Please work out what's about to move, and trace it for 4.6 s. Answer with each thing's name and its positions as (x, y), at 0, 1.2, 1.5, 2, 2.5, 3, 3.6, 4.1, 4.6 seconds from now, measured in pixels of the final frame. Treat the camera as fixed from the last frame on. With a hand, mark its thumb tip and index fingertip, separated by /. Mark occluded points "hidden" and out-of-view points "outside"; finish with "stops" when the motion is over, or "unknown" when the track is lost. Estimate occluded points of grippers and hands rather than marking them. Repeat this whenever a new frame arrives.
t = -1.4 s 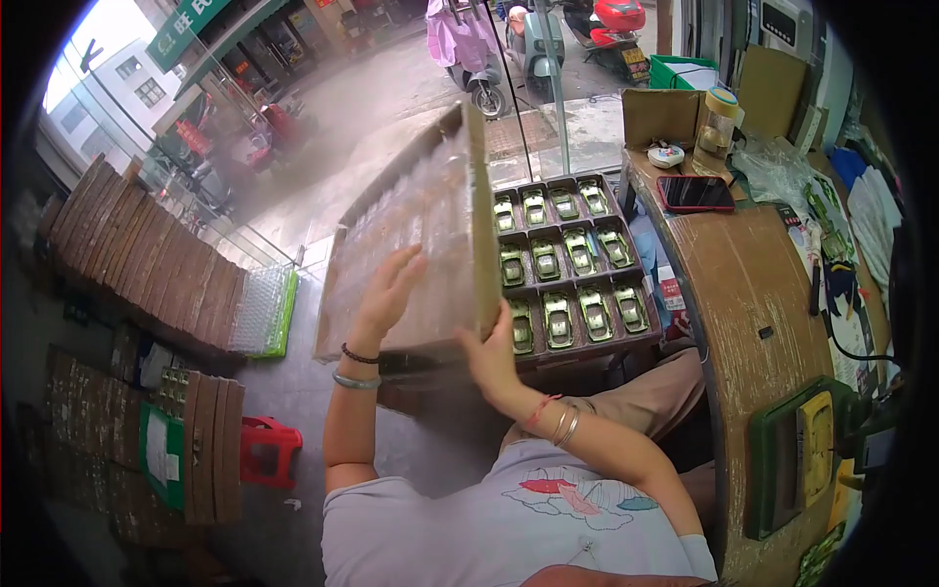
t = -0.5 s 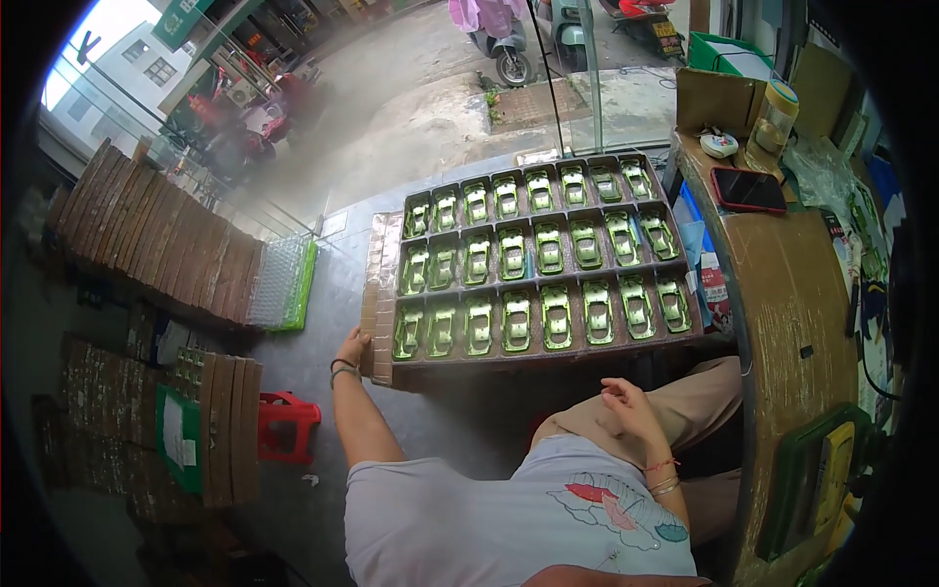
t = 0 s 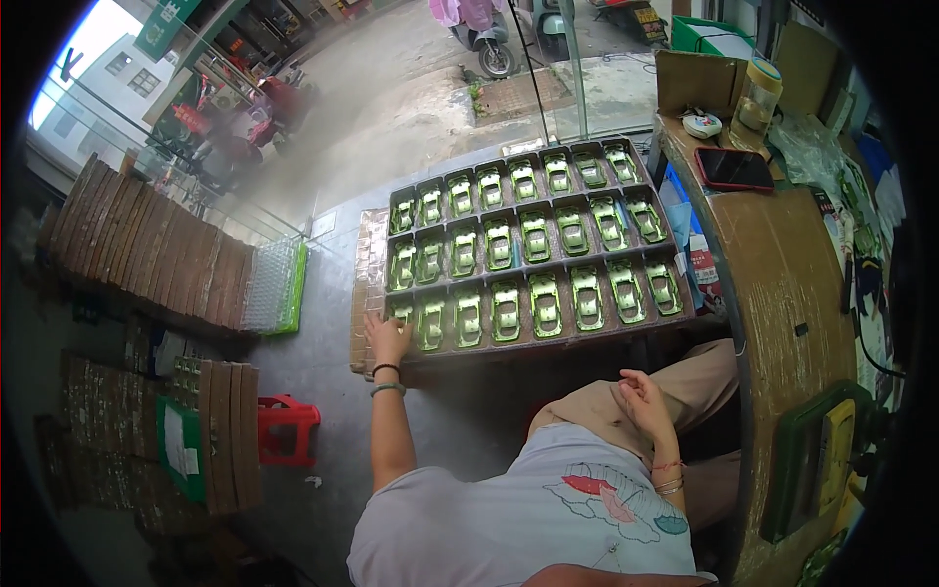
green toy car shell: (401, 324) (858, 415) (851, 448) (841, 461) stops
left hand: (406, 325)/(397, 324) (835, 382)/(858, 368) (832, 419)/(853, 407) (819, 438)/(847, 419) (809, 448)/(855, 423) (808, 444)/(851, 419) (808, 444)/(848, 419) unknown
right hand: (623, 388)/(621, 374) (809, 530)/(812, 522) (818, 523)/(819, 522) (826, 493)/(823, 504) unknown

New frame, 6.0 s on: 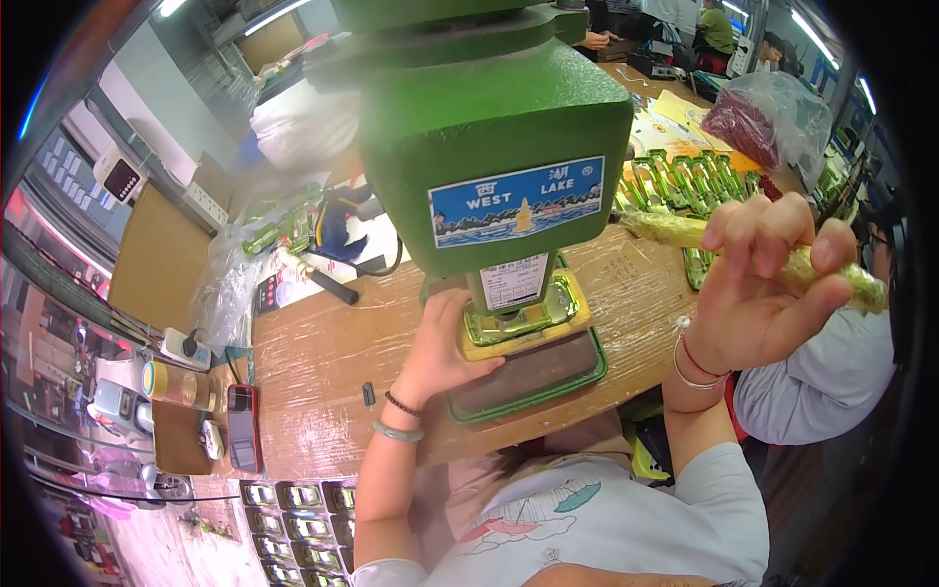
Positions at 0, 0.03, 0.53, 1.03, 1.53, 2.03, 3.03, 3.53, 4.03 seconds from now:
green toy car shell: (521, 318) (520, 319) (519, 321) (521, 320) (518, 318) (521, 318) (496, 326) (511, 309) (678, 256)
yellow-wrapped press lever: (770, 257) (768, 259) (759, 285) (743, 305) (760, 240) (759, 267) hidden hidden hidden
yellow jig block: (525, 327) (524, 328) (525, 329) (527, 328) (527, 327) (528, 327) (504, 334) (514, 320) (514, 320)
left hand: (494, 361)/(471, 295) (495, 360)/(472, 295) (495, 360)/(476, 296) (495, 360)/(475, 294) (495, 359)/(475, 294) (495, 360)/(474, 295) (474, 371)/(446, 305) (398, 329)/(403, 300) (371, 327)/(381, 305)
right hand: (853, 309)/(816, 250) (852, 319)/(817, 257) (840, 355)/(817, 296) (818, 394)/(800, 341) (855, 279)/(817, 232) (843, 334)/(812, 277) (629, 146)/(625, 155) (560, 281)/(572, 278) (686, 288)/(688, 268)

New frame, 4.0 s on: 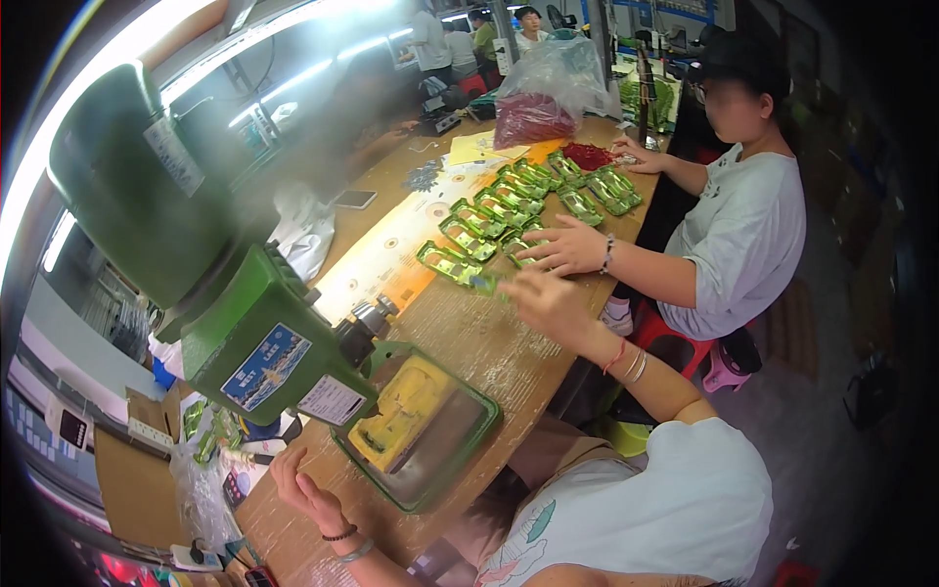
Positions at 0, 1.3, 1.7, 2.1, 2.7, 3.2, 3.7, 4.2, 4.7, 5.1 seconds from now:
green toy car shell: (491, 283) (565, 226) (565, 226) (565, 226) (565, 226) (565, 226) (565, 226) (565, 226) hidden hidden
green toy car shell: hidden outside outside (425, 569) (438, 525) (350, 464) (403, 409) (419, 407) (418, 405) (421, 400)
yellow-wrapped press lever: hidden hidden hidden hidden hidden hidden hidden hidden (319, 172) (395, 211)
left hand: (299, 472)/(304, 454) outside outside outside (454, 541)/(408, 520) (347, 486)/(312, 460) (399, 436)/(365, 404) (417, 447)/(363, 404) stops
right hand: (521, 299)/(508, 285) (551, 344)/(546, 335) (526, 414)/(522, 413) (464, 514)/(447, 511) (453, 488)/(433, 494) (467, 401)/(456, 402) (423, 375)/(432, 364) (419, 307)/(416, 299) (297, 153)/(282, 152) (419, 129)/(383, 166)

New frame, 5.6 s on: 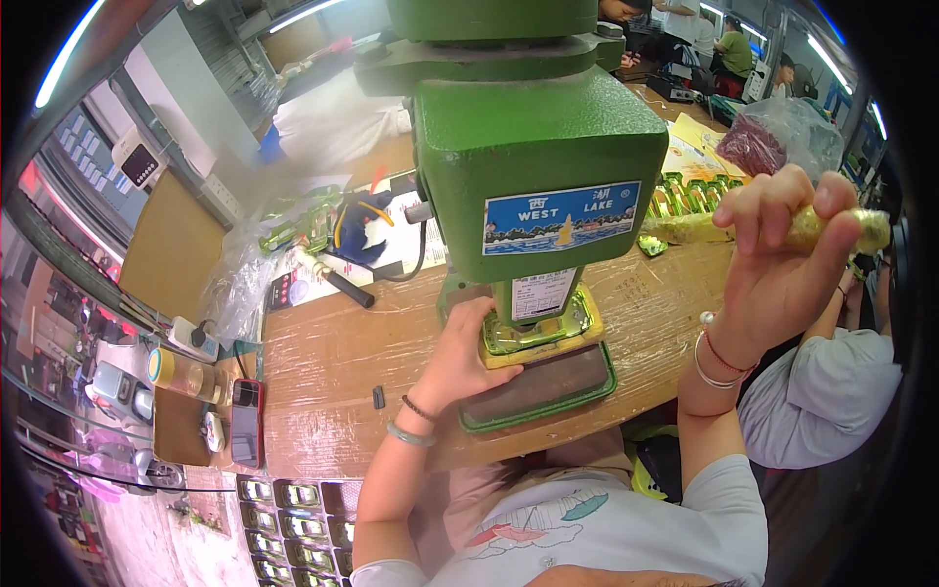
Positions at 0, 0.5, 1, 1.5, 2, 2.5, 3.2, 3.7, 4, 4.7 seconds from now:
green toy car shell: (537, 327) (535, 329) (531, 331) (527, 333) hidden hidden (521, 331) (522, 329) (523, 331) (732, 275)
yellow-wrapped press lever: (778, 229) (769, 296) (768, 284) (780, 231) (778, 263) (776, 281) (763, 164) hidden hidden hidden
yellow jig block: (541, 336) (540, 338) (536, 340) (532, 342) hidden hidden (527, 342) stops
right hand: (859, 232)/(811, 193) (842, 364)/(811, 301) (849, 330)/(812, 282) (862, 241)/(812, 200) (863, 298)/(818, 249) (856, 336)/(817, 280) (796, 151)/(752, 145) (570, 239)/(573, 260) (561, 313)/(575, 313) (736, 288)/(734, 280)

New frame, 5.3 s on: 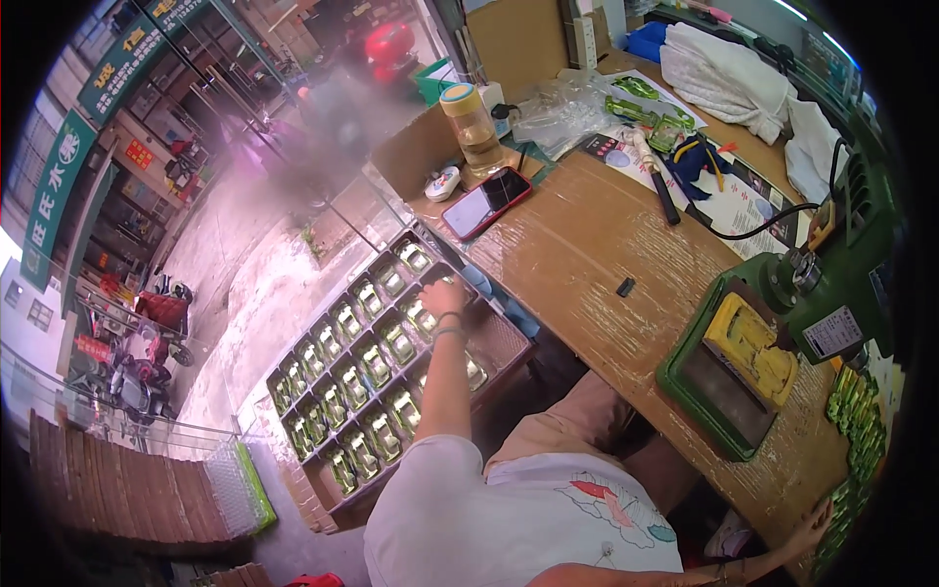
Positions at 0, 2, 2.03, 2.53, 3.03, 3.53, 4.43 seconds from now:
green toy car shell: (448, 293) (730, 349) (729, 350) (728, 357) (724, 359) stops
left hand: (453, 279)/(438, 288) (722, 358)/(752, 309) (720, 359)/(752, 310) (719, 370)/(758, 305) (716, 366)/(750, 304) (716, 364)/(749, 305) (716, 366)/(750, 311)
right hand: (827, 503)/(832, 500) (780, 375)/(785, 384) (780, 375)/(785, 384) (856, 287)/(858, 274) unknown

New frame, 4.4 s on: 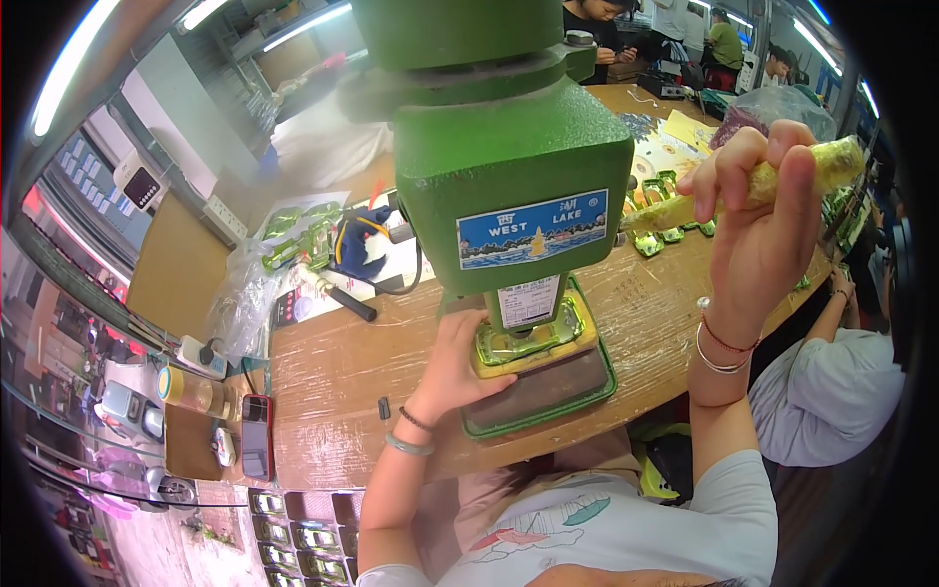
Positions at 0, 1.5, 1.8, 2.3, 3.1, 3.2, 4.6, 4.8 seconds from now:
green toy car shell: (528, 339) (545, 333) (553, 320) (563, 277) (613, 298) (626, 296) (726, 276) (726, 276)
green toy car shell: (267, 502) (267, 502) (267, 502) (267, 502) hidden hidden (450, 423) (417, 371)
yellow-wrapped press lever: (753, 185) (738, 319) hidden hidden hidden hidden hidden hidden
left hand: (507, 377)/(487, 314) (519, 374)/(497, 308) (500, 372)/(469, 298) (427, 345)/(413, 315) (268, 501)/(276, 519) (267, 503)/(273, 522) (462, 460)/(443, 400) (434, 414)/(412, 365)
right hand: (810, 155)/(759, 141) (816, 358)/(786, 316) (576, 35)/(562, 30) (588, 240)/(587, 248) (663, 277)/(656, 270) (670, 280)/(662, 273) (521, 405)/(504, 406) (553, 376)/(536, 369)

